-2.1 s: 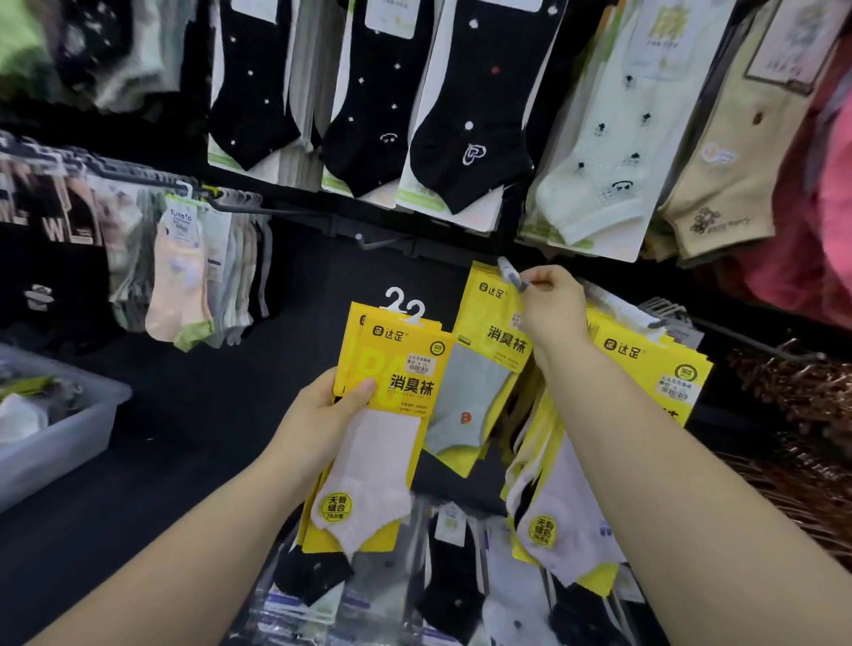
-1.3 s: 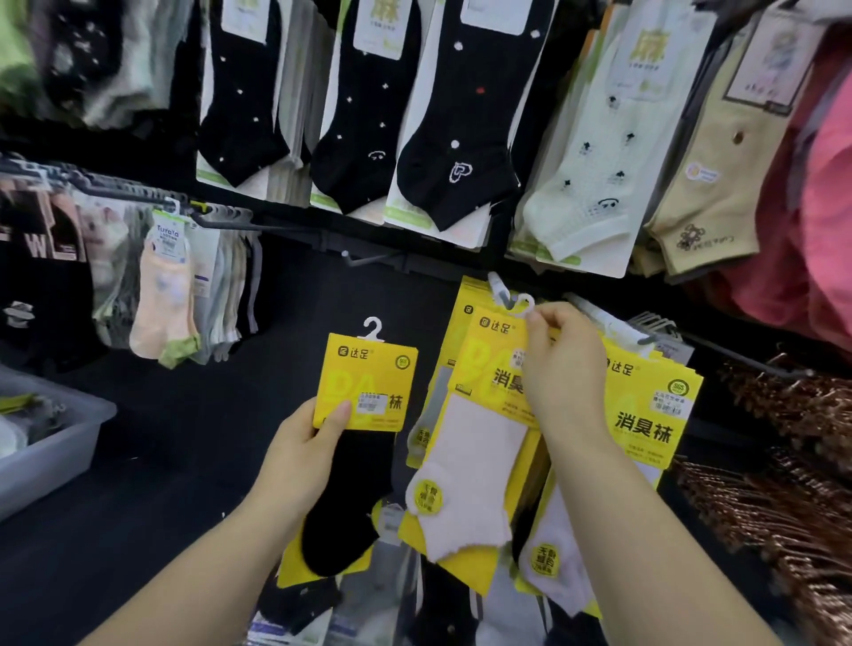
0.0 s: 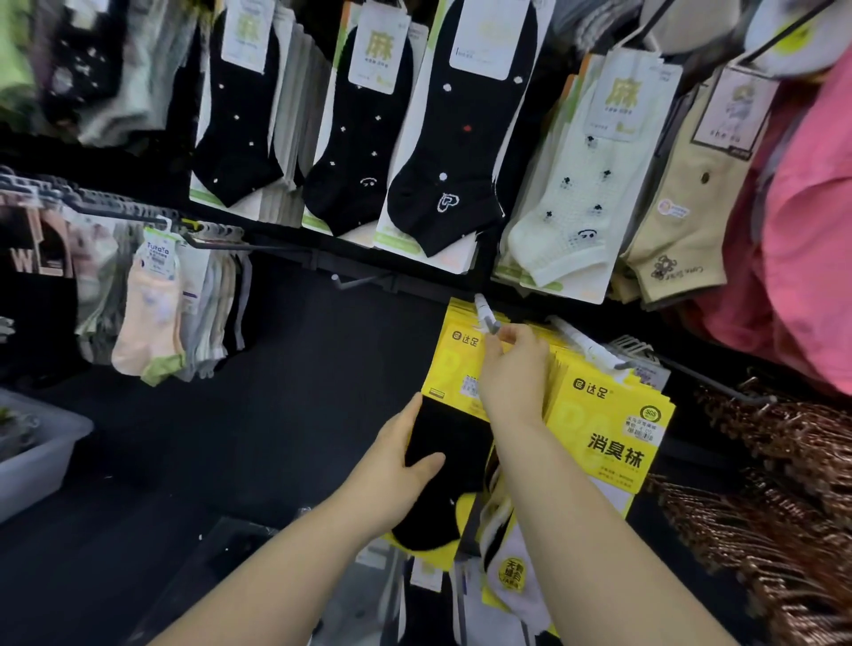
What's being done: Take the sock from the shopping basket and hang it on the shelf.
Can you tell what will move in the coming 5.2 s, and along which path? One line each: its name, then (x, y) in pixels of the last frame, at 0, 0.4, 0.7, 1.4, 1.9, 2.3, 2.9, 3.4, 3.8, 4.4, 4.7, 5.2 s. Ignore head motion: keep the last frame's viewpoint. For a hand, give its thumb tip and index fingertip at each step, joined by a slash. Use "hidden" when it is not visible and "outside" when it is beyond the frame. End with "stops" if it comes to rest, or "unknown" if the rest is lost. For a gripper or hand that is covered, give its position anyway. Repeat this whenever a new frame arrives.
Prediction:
black no-show sock pack: (450, 440) (463, 416) (447, 438) (447, 438) (447, 438) (447, 438) (447, 438) (447, 438) (447, 438) (447, 438) hidden hidden
white ankle sock pack: hidden hidden hidden outside outside outside outside outside outside (425, 486) (439, 432) (478, 370)
cream sock pack with green emblem: hidden hidden hidden hidden hidden hidden outside outside (213, 632) (296, 540) (285, 540) (372, 531)
grey sock pack with red emblem: hidden hidden hidden hidden hidden hidden outside outside outside (257, 476) (254, 467) (329, 462)
black sock pack with yellow emblem: hidden hidden hidden hidden outside outside outside outside outside (234, 479) (232, 468) (309, 463)
left hand: (441, 447)/(421, 379) (427, 466)/(434, 424) (350, 619)/(368, 592) outside outside outside outside outside outside (281, 495)/(270, 471) (276, 490)/(267, 462) (352, 490)/(347, 452)
right hand: (494, 331)/(498, 327) (449, 433)/(463, 394) (377, 599)/(372, 584) outside outside outside outside outside (278, 642)/(314, 607) (499, 355)/(487, 367) (495, 326)/(485, 339) (401, 393)/(425, 381)

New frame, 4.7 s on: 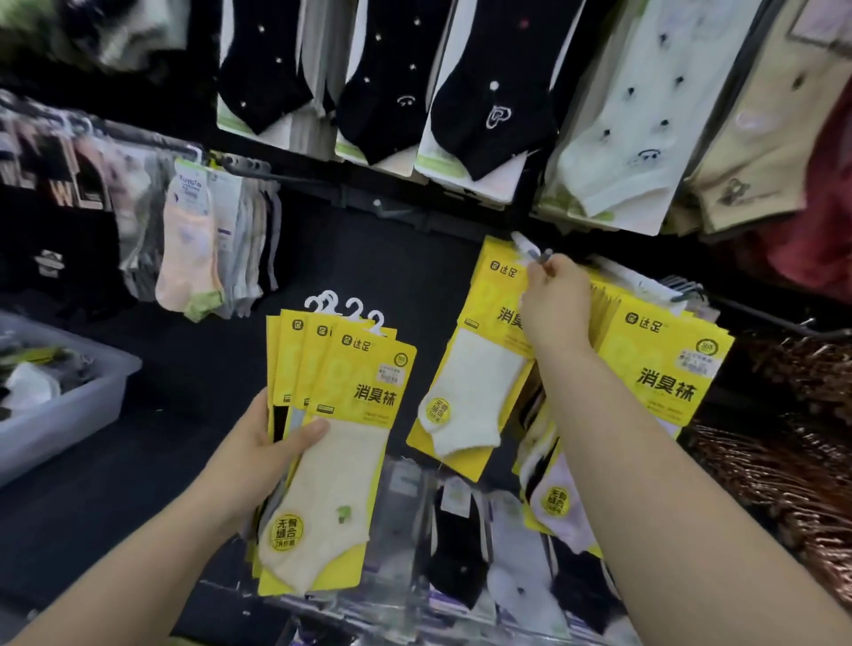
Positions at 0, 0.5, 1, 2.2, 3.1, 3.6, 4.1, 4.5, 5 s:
white ankle sock pack: (479, 366) (525, 302) hidden hidden hidden hidden hidden hidden hidden
cream sock pack with green emblem: (335, 459) (418, 453) (498, 384) hidden hidden hidden hidden hidden hidden
grey sock pack with red emblem: (304, 393) (375, 389) (360, 428) (483, 387) (505, 270) hidden hidden hidden hidden
black sock pack with yellow emblem: (284, 393) (357, 389) (326, 381) (370, 425) (471, 427) (490, 353) (530, 282) hidden hidden
black ankle sock pack: hidden hidden hidden (336, 346) (394, 411) (366, 429) (452, 467) (500, 382) (533, 275)
lilac sock pack with blue emblem: hidden hidden hidden hidden hidden hidden (402, 383) (359, 424) (445, 429)
left hand: (325, 415)/(314, 390) (400, 415)/(390, 382) (351, 391)/(346, 368) (361, 381)/(370, 367) (380, 370)/(408, 370) (352, 367)/(372, 376) (400, 381)/(434, 380) (336, 369)/(360, 384) (431, 377)/(455, 386)
right hand: (539, 260)/(528, 273) (445, 324)/(469, 314) (548, 254)/(542, 259) (537, 282)/(534, 261) (545, 318)/(556, 303) (530, 294)/(536, 269) (485, 329)/(505, 305) (547, 261)/(542, 262) (495, 307)/(501, 296)

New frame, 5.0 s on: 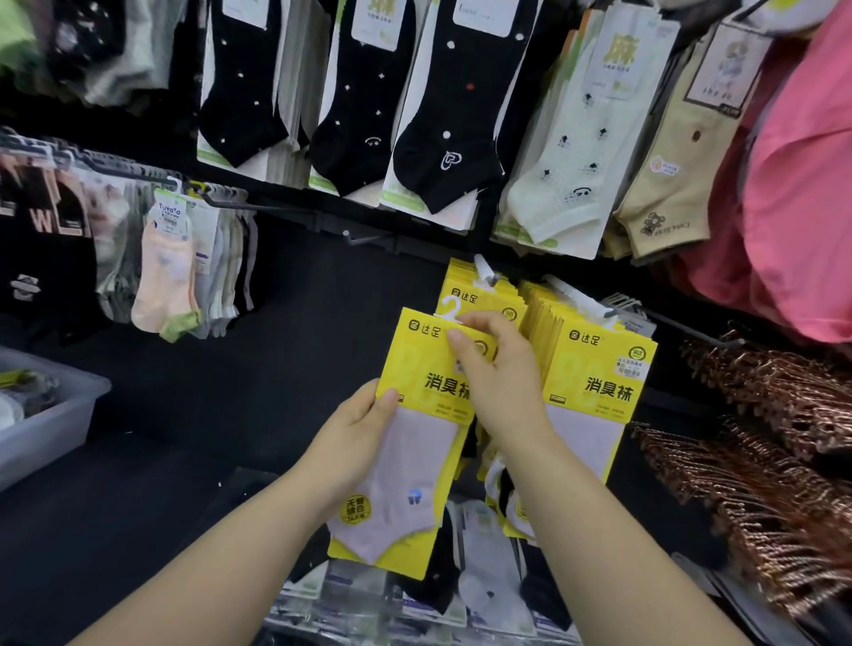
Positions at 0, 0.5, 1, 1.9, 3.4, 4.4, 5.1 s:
lilac sock pack with blue emblem: (415, 440) (455, 405) (451, 382) (464, 370) stops
left hand: (395, 388)/(417, 396) (417, 409)/(428, 377) (412, 422)/(422, 393) (369, 499)/(384, 489) outside outside outside
right hand: (450, 324)/(455, 314) (499, 291)/(491, 287) (451, 341)/(472, 303) (402, 468)/(402, 453) outside outside outside

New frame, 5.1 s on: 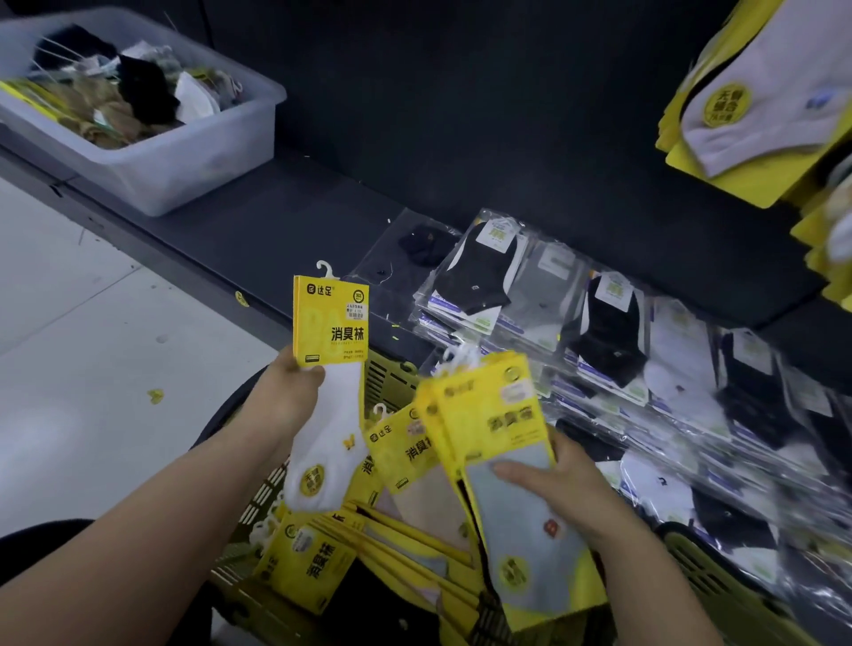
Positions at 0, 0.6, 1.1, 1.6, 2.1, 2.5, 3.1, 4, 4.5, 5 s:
white sock pack with butterfly: (328, 393) (432, 243) outside outside outside outside outside outside outside outside
grey sock pack with red emblem: (516, 493) (476, 420) outside outside hidden hidden hidden hidden hidden hidden
black ankle sock pack: hidden (413, 304) (739, 99) (764, 13) outside outside outside outside hidden hidden
pale pink sock pack: hidden hidden hidden hidden hidden outside outside (601, 63) outside outside
left hand: (314, 367)/(330, 349) (459, 343)/(453, 316) (647, 69)/(607, 66) (655, 17)/(609, 23) outside outside/(681, 0) outside outside outside outside
right hand: (492, 467)/(501, 435) (486, 308)/(530, 286) outside outside outside outside outside outside outside outside

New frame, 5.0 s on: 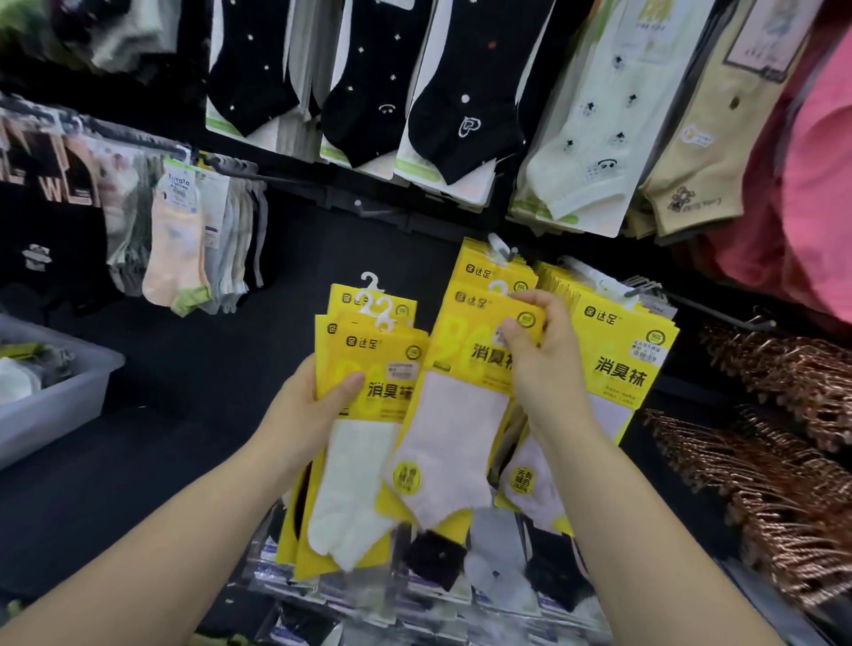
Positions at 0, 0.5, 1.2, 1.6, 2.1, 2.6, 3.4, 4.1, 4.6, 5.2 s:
white sock pack with butterfly: (357, 301) (316, 293) (387, 302) (360, 306) (340, 296) (360, 292) (350, 300) (380, 297) (397, 303) (329, 410)
pale pink sock pack: (459, 406) (469, 358) (491, 291) (491, 291) hidden hidden hidden hidden hidden hidden
white ankle sock pack: (357, 446) (315, 434) (399, 455) (456, 431) (470, 355) (446, 348) (446, 348) hidden hidden hidden
black no-show sock pack: hidden hidden hidden (360, 443) (338, 430) (364, 433) (474, 367) (490, 302) (490, 302) hidden
lilac sock pack with blue emblem: hidden hidden hidden hidden hidden (408, 494) (344, 431) (377, 438) (393, 452) (462, 374)
left hand: (359, 370)/(359, 358) (318, 360)/(320, 350) (396, 376)/(395, 358) (363, 375)/(369, 363) (342, 362)/(347, 350) (365, 360)/(371, 349) (333, 357)/(348, 360) (368, 357)/(382, 356) (403, 371)/(407, 363) (317, 357)/(336, 366)
right hand: (509, 319)/(510, 294) (521, 275)/(506, 250) (415, 347)/(451, 326) (476, 330)/(478, 313) (521, 247)/(512, 249) (456, 301)/(506, 271) (539, 280)/(530, 256) (448, 309)/(476, 286) (453, 336)/(459, 337) (520, 264)/(508, 265)

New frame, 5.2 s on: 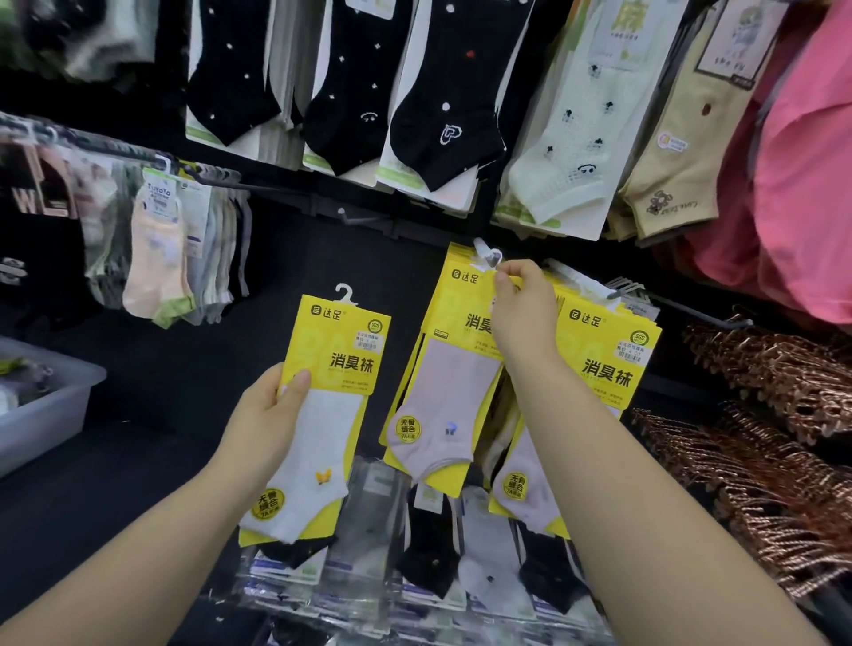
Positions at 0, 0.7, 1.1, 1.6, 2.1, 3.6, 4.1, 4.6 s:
white sock pack with butterfly: (317, 420) (449, 394) (453, 383) (458, 366) (437, 432) stops
lilac sock pack with blue emblem: (450, 380) (449, 288) hidden hidden hidden hidden hidden hidden
left hand: (303, 367)/(323, 375) (416, 388)/(423, 357) (430, 398)/(425, 349) (412, 416)/(418, 380) (345, 558)/(365, 539) outside outside outside
right hand: (505, 269)/(493, 270) (510, 308)/(511, 301) (493, 280)/(489, 266) (463, 380)/(518, 316) (400, 556)/(405, 513) outside outside outside

